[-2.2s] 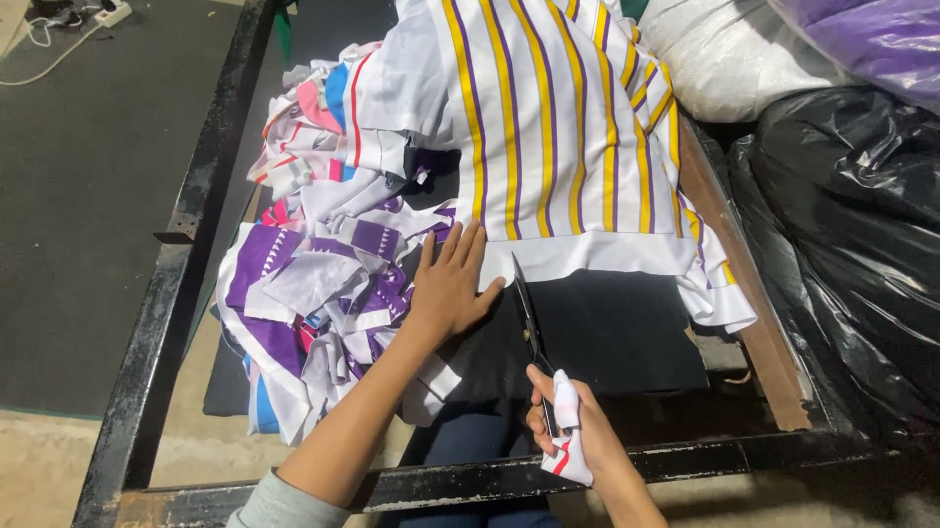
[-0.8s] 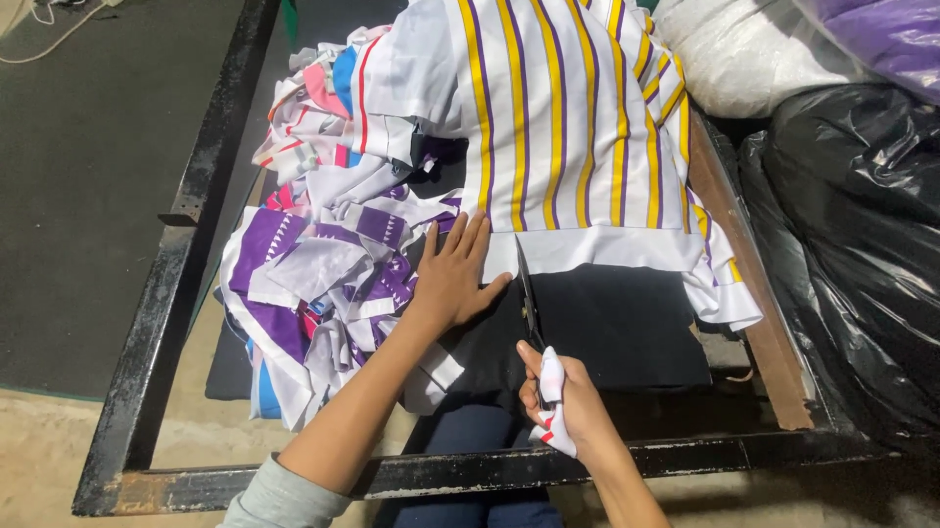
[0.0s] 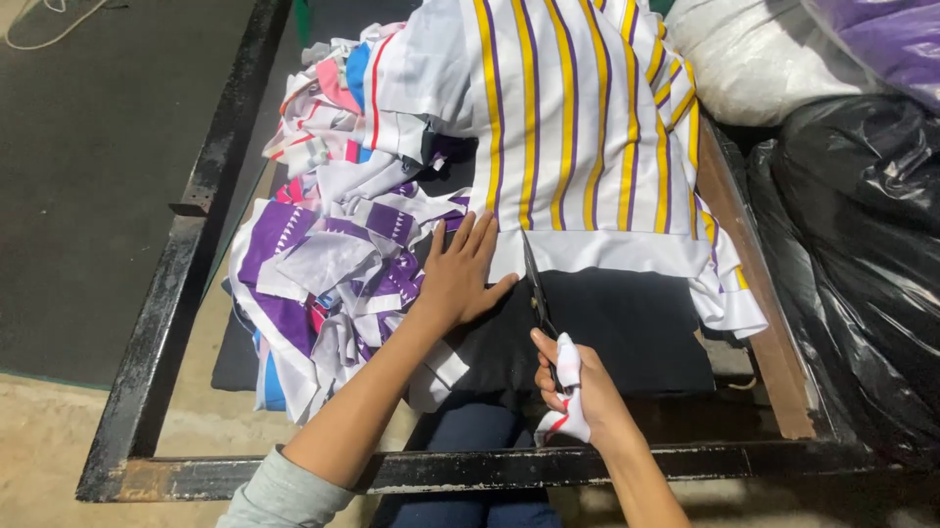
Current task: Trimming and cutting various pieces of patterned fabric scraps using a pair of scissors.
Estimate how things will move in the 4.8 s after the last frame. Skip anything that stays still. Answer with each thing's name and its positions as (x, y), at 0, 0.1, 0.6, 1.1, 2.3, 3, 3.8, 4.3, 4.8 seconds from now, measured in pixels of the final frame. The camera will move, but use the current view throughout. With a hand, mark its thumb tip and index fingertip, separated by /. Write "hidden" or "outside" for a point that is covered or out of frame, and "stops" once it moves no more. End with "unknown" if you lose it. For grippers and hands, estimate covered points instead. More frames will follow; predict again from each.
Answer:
black scissors with cloth-wrapped handle: (539, 304) (540, 303) (537, 298) (537, 298) (594, 209) (555, 343) (544, 333) (542, 332) (538, 329)
white shirt with yellow and purple stripes: (579, 132) (579, 132) (579, 132) (579, 132) (577, 135) (575, 144) (567, 147) stops
left hand: (517, 274)/(495, 218) (517, 273)/(495, 219) (517, 275)/(496, 220) (517, 274)/(496, 219) (526, 297)/(507, 246) (511, 265)/(499, 218) stops
right hand: (541, 331)/(547, 366) (541, 330)/(547, 363) (534, 326)/(545, 358) (532, 326)/(542, 357) (578, 247)/(570, 286) (562, 383)/(577, 419) (543, 376)/(575, 417) (542, 374)/(569, 413) (539, 369)/(566, 407)

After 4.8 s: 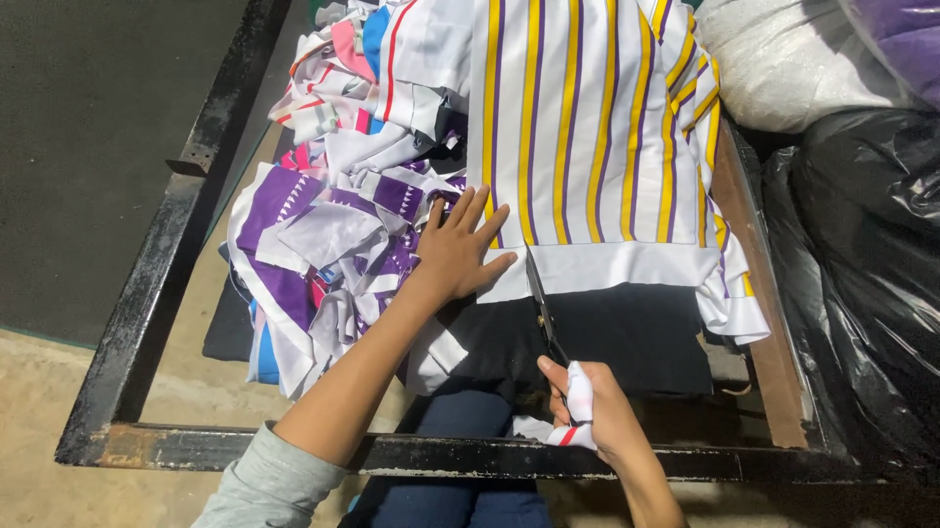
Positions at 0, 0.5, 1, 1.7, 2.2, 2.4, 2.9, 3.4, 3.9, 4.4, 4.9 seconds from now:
black scissors with cloth-wrapped handle: (543, 320) (542, 311) (544, 325) (537, 303) (604, 294) (631, 187) (602, 204) (601, 297) (567, 359) (563, 355) (563, 352)
white shirt with yellow and purple stripes: (589, 135) (589, 135) (589, 135) (589, 135) (582, 134) (586, 131) (591, 146) (585, 160) (581, 163) stops
left hand: (517, 254)/(508, 206) (517, 253)/(503, 202) (516, 255)/(500, 203) (515, 256)/(498, 203) (509, 276)/(489, 218) (520, 264)/(493, 215) (529, 281)/(521, 237) (537, 290)/(525, 229) (529, 302)/(507, 215) (528, 304)/(515, 227) (517, 293)/(511, 278)
right hand: (541, 361)/(566, 401) (536, 349)/(559, 392) (543, 365)/(559, 410) (551, 341)/(560, 377) (607, 348)/(595, 375) (603, 233)/(598, 260) (581, 252)/(589, 281) (611, 353)/(614, 386) (580, 404)/(596, 446) (565, 401)/(616, 429) (564, 398)/(616, 425)

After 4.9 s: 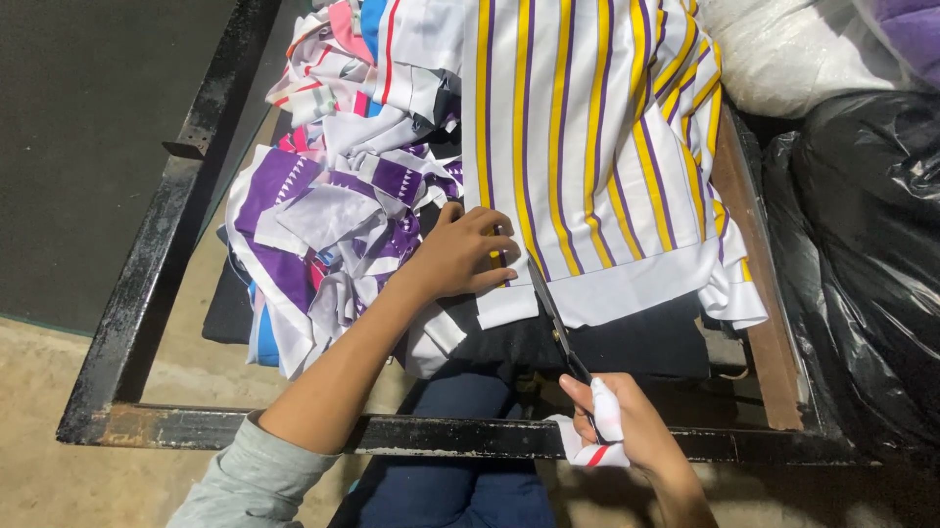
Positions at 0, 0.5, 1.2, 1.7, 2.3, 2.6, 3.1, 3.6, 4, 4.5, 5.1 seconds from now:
black scissors with cloth-wrapped handle: (560, 334) (558, 335) (552, 328) (550, 327) (545, 326) (545, 325) (607, 311) (604, 252) (676, 262) (625, 217) (659, 296)
left hand: (515, 276)/(508, 262) (515, 274)/(507, 260) (512, 273)/(504, 235) (510, 273)/(503, 237) (512, 274)/(502, 236) (511, 275)/(502, 235) (506, 265)/(498, 246) (501, 294)/(509, 273) (527, 266)/(547, 248) (538, 277)/(519, 214) (526, 290)/(498, 199)
right hand: (561, 380)/(612, 406) (556, 382)/(599, 416) (551, 369)/(581, 413) (544, 373)/(590, 408) (541, 364)/(571, 414) (540, 366)/(575, 409) (583, 371)/(589, 394) (593, 322)/(609, 313) (637, 312)/(650, 327) (591, 255)/(582, 262) (638, 338)/(653, 365)

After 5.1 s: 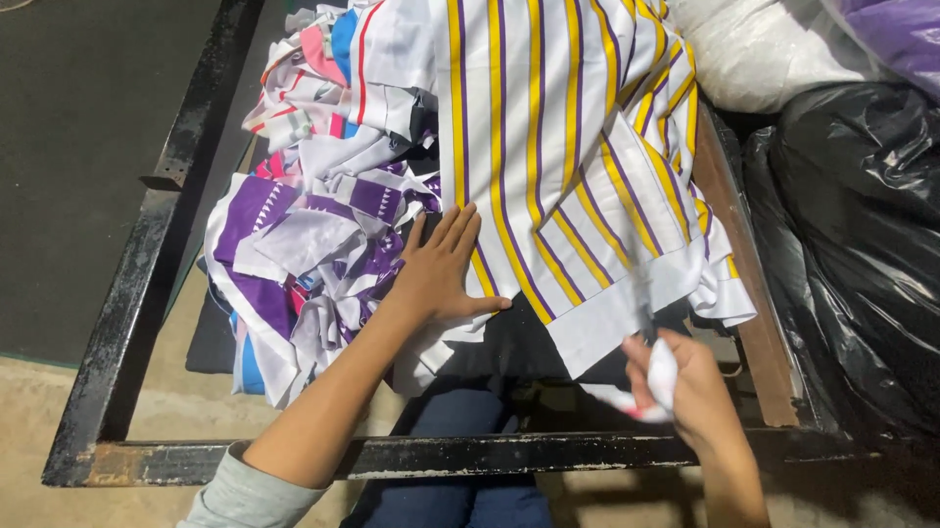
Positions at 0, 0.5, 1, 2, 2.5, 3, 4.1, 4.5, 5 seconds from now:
black scissors with cloth-wrapped handle: (643, 301) (573, 374) (568, 373) (564, 368) (556, 359) (554, 359) (548, 355) (546, 353) (574, 366)
left hand: (511, 302)/(479, 213) (511, 304)/(480, 214) (511, 305)/(478, 212) (506, 311)/(501, 277) (508, 292)/(500, 287) (506, 293)/(499, 284) (506, 290)/(491, 226) stops
right hand: (625, 344)/(642, 371) (593, 424)/(615, 464) (586, 417)/(600, 458) (580, 415)/(605, 455) (566, 404)/(597, 457) (559, 406)/(598, 435) (552, 400)/(588, 444) (547, 396)/(586, 434) (583, 435)/(596, 466)

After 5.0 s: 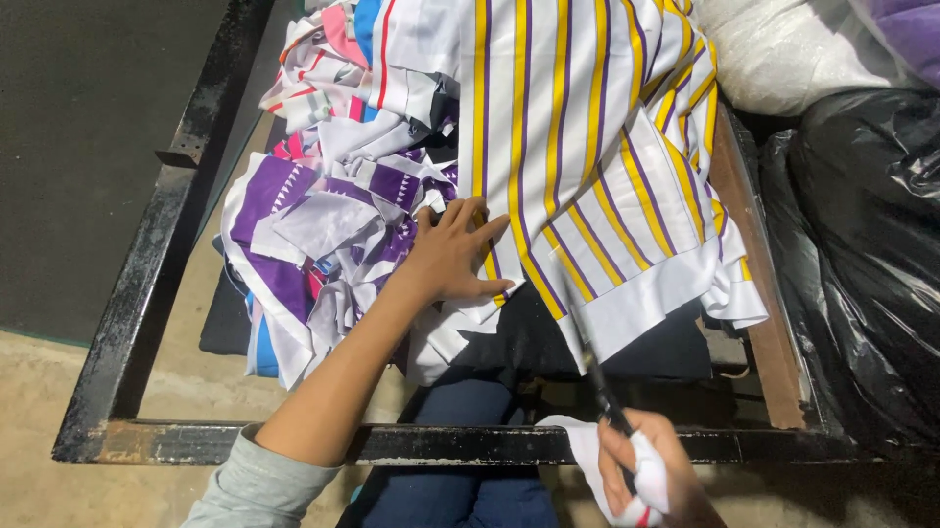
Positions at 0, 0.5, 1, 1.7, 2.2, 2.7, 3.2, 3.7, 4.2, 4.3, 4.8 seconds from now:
black scissors with cloth-wrapped handle: (589, 359) (633, 225) (669, 258) (598, 229) (582, 298) (672, 228) (671, 229) (637, 182) (588, 310) (569, 346) (553, 340)
left hand: (511, 284)/(506, 219) (497, 281)/(493, 212) (512, 293)/(510, 209) (516, 282)/(506, 214) (515, 279)/(507, 214) (516, 280)/(509, 215) (517, 279)/(508, 214) (517, 278)/(507, 214) (514, 270)/(503, 208) (515, 270)/(503, 207) (512, 271)/(493, 199)
right hand: (596, 428)/(608, 459) (641, 289)/(648, 281) (641, 322)/(665, 329) (561, 288)/(571, 301) (579, 360)/(600, 363) (638, 277)/(654, 288) (628, 278)/(644, 290) (595, 225)/(607, 244) (592, 364)/(597, 423) (577, 391)/(593, 461) (552, 386)/(576, 457)

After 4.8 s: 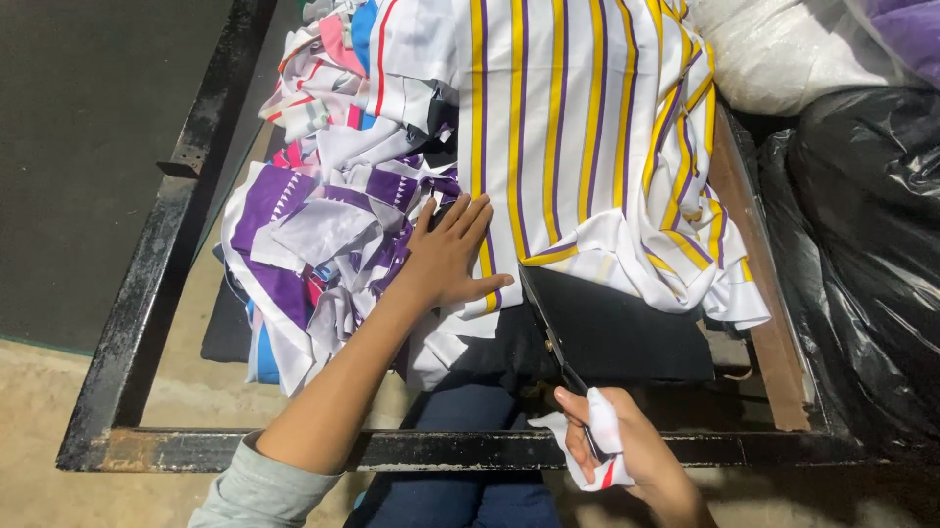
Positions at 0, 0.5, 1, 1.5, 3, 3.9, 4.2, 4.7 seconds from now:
black scissors with cloth-wrapped handle: (554, 345) (544, 346) (541, 341) (539, 338) (596, 157) (589, 213) (614, 203) (595, 218)
left hand: (513, 276)/(492, 205) (512, 276)/(491, 205) (513, 276)/(492, 205) (512, 276)/(493, 205) (464, 259)/(476, 242) (498, 255)/(491, 253) (523, 253)/(525, 213) (509, 253)/(492, 213)
right hand: (554, 391)/(578, 462) (545, 389)/(561, 465) (539, 384)/(557, 450) (539, 384)/(559, 442) (559, 221)/(575, 225) (571, 275)/(581, 273) (573, 262)/(578, 262) (559, 273)/(569, 283)

